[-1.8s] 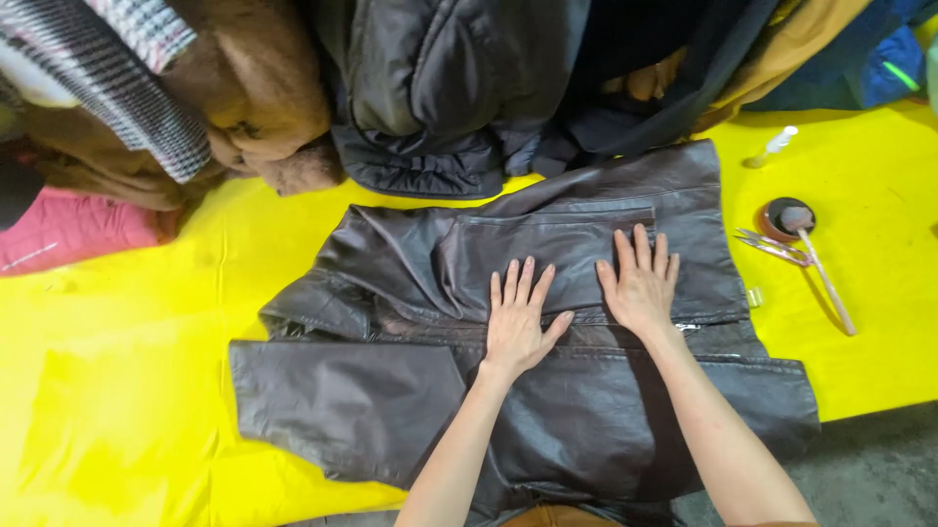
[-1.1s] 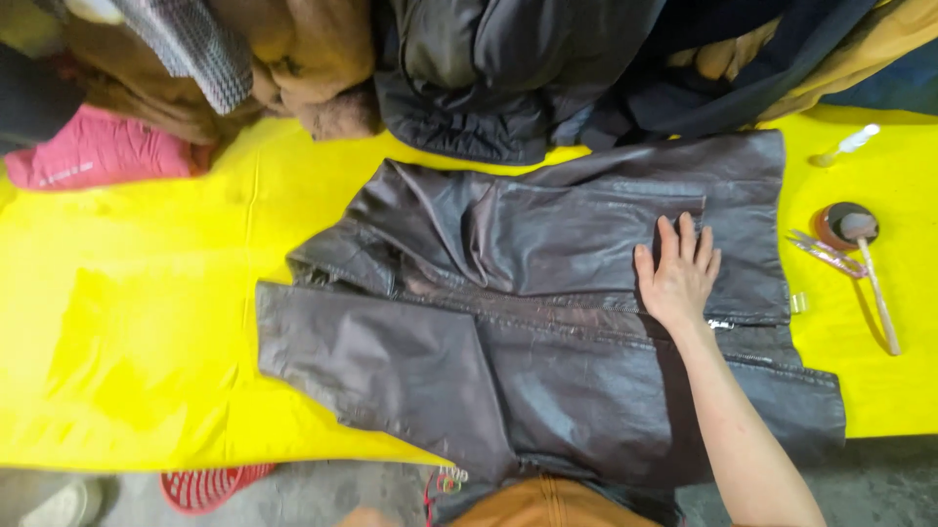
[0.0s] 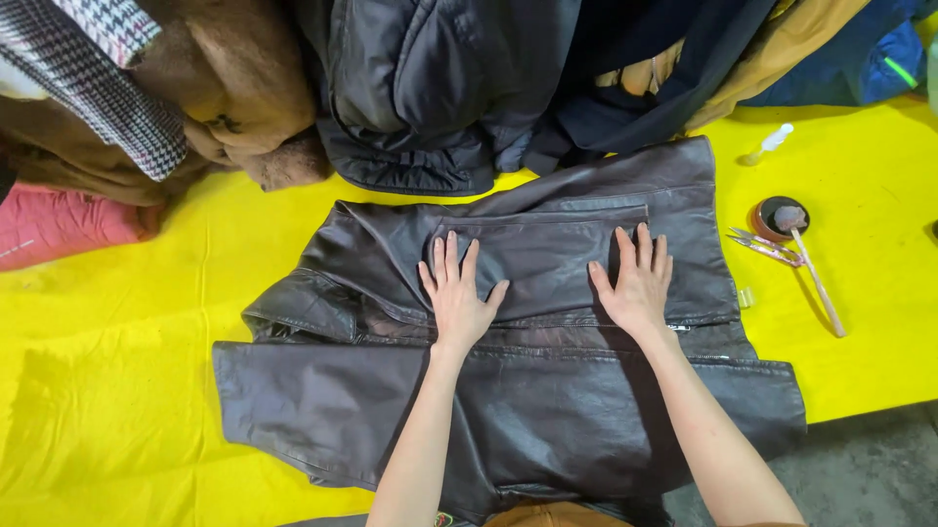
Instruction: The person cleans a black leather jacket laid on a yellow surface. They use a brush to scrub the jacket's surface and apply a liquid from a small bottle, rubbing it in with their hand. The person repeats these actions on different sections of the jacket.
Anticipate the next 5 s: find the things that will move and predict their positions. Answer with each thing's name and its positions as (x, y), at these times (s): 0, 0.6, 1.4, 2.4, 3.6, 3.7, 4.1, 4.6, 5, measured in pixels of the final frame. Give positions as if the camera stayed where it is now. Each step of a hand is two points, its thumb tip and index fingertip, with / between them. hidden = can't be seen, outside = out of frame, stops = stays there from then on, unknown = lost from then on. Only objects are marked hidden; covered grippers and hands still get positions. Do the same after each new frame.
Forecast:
wooden-handled brush with a fluffy gray tip: (812, 268) (812, 268) (829, 250) (849, 236) (616, 253) (631, 257) (640, 244) (645, 234) (657, 246)
right hand: (591, 264)/(618, 231) (808, 277)/(833, 261) (833, 281)/(833, 291) (932, 262)/(896, 260) (642, 253)/(630, 256) (656, 250)/(643, 256) (663, 246)/(650, 249) (655, 248)/(642, 246) (668, 256)/(657, 257)

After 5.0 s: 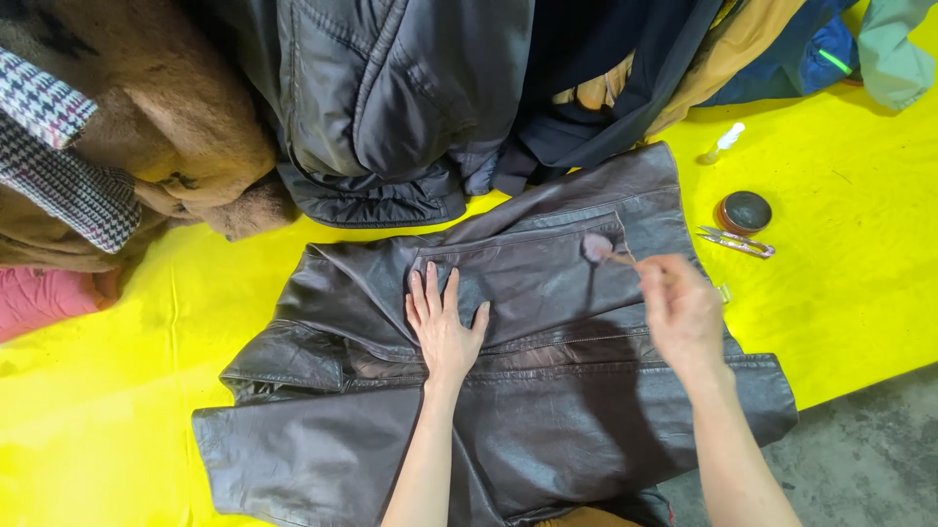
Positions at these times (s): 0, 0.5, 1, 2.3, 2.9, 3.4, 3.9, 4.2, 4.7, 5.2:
wooden-handled brush with a fluffy gray tip: (635, 263) (599, 273) (602, 276) (638, 269) (579, 282) (614, 264) (639, 267) (607, 264) (634, 260) (605, 275)
right hand: (645, 268)/(635, 269) (618, 276)/(605, 276) (625, 272)/(610, 274) (650, 265)/(637, 268) (601, 284)/(587, 283) (627, 271)/(614, 269) (641, 270)/(631, 270) (615, 274)/(606, 271) (638, 268)/(630, 263) (614, 280)/(604, 278)

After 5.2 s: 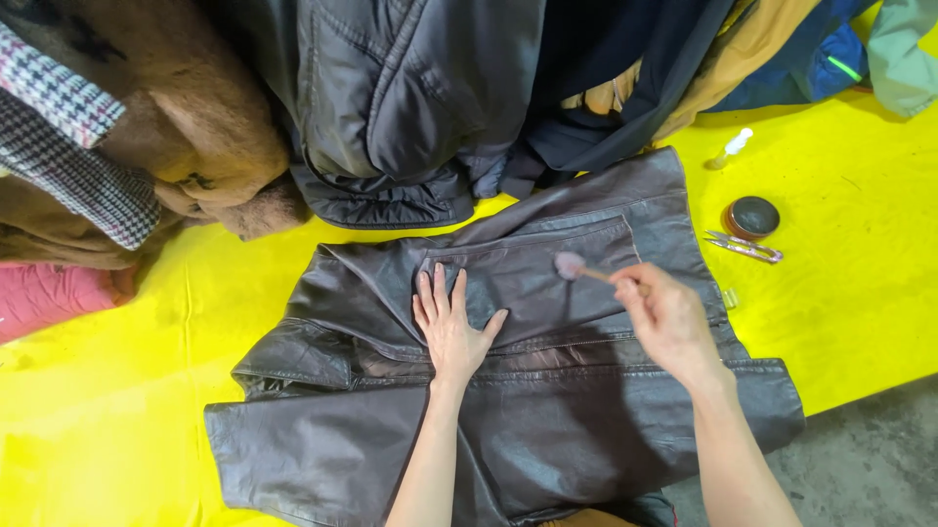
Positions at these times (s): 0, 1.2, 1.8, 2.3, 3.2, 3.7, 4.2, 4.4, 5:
wooden-handled brush with a fluffy gray tip: (611, 280) (680, 262) (841, 246) (804, 248) stops
small clear spray bottle with a white top: (734, 146) (734, 146) (734, 146) (734, 146) (734, 146) (729, 142) (691, 178) (607, 267) (590, 303)
right hand: (620, 284)/(611, 282) (697, 265)/(684, 260) (897, 270)/(888, 269) (857, 262)/(849, 261) (753, 164)/(772, 146) (708, 152)/(737, 145) (672, 194)/(689, 167) (599, 280)/(607, 237) (595, 296)/(577, 269)

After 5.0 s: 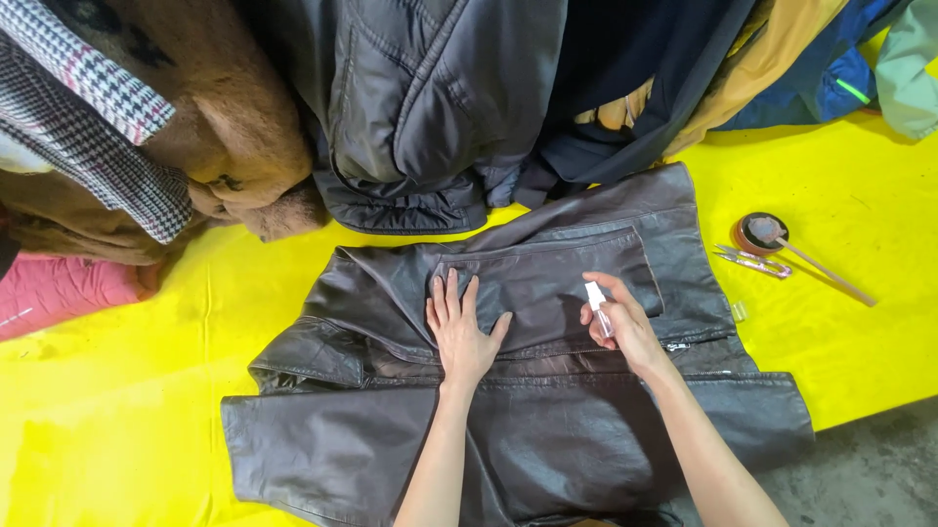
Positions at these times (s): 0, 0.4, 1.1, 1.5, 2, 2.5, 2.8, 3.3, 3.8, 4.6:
small clear spray bottle with a white top: (599, 309) (602, 306) (625, 276) (589, 270) (574, 276) (564, 282) (568, 273) (628, 260) (600, 296) (620, 249)
right hand: (604, 305)/(586, 278) (595, 305)/(589, 284) (608, 278)/(617, 257) (583, 274)/(586, 258) (569, 282)/(570, 265) (558, 288)/(557, 271) (558, 281)/(559, 265) (617, 264)/(623, 251) (590, 303)/(588, 286) (610, 253)/(615, 239)

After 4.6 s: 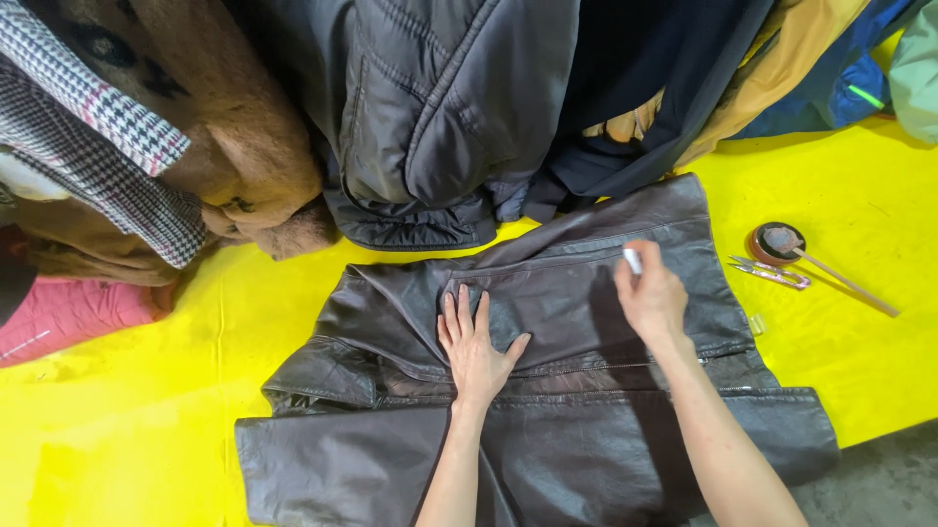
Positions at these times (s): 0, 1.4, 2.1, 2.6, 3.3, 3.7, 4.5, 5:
small clear spray bottle with a white top: (633, 262) (630, 283) (604, 290) (632, 273) (587, 308) (615, 282) (627, 274) (600, 297)
right hand: (622, 266)/(627, 252) (616, 292)/(617, 276) (596, 300)/(595, 280) (619, 279)/(624, 265) (583, 314)/(578, 295) (606, 292)/(609, 277) (612, 278)/(623, 262) (589, 304)/(596, 285)

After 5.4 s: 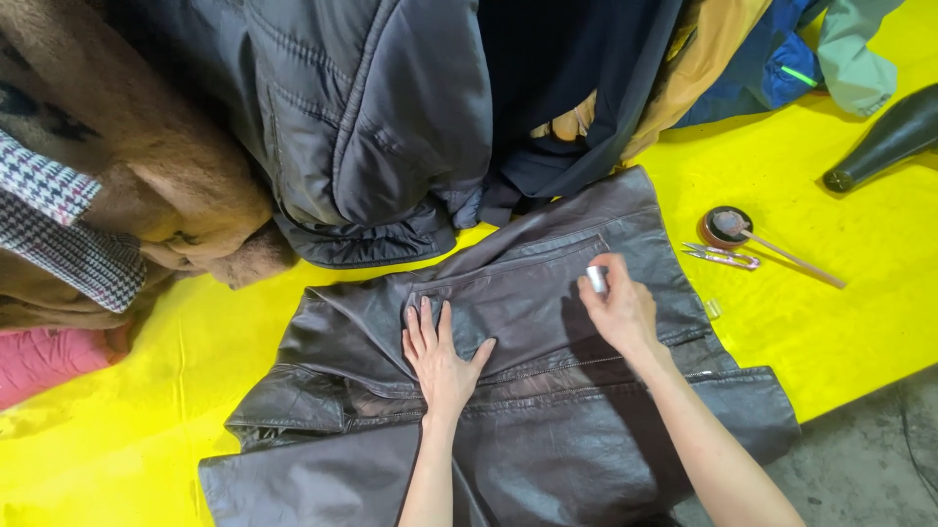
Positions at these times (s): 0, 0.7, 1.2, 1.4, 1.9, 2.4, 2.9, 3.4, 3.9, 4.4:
small clear spray bottle with a white top: (596, 281) (709, 166) (699, 159) (697, 161) (696, 163) (696, 163) (696, 163) (696, 163) hidden hidden
left hand: (493, 343)/(446, 306) (492, 346)/(446, 307) (490, 338)/(444, 302) (490, 339)/(445, 303) (489, 341)/(444, 304) (489, 342)/(445, 307) (540, 349)/(510, 311) (545, 350)/(510, 322) (578, 376)/(544, 341) (560, 482)/(512, 454)
right hand: (583, 285)/(593, 270) (695, 164)/(712, 156) (687, 159)/(700, 156) (677, 165)/(698, 153) (729, 165)/(764, 124) (564, 318)/(576, 281) (560, 323)/(577, 286) (564, 323)/(578, 287) (571, 320)/(582, 285) (571, 319)/(582, 287)

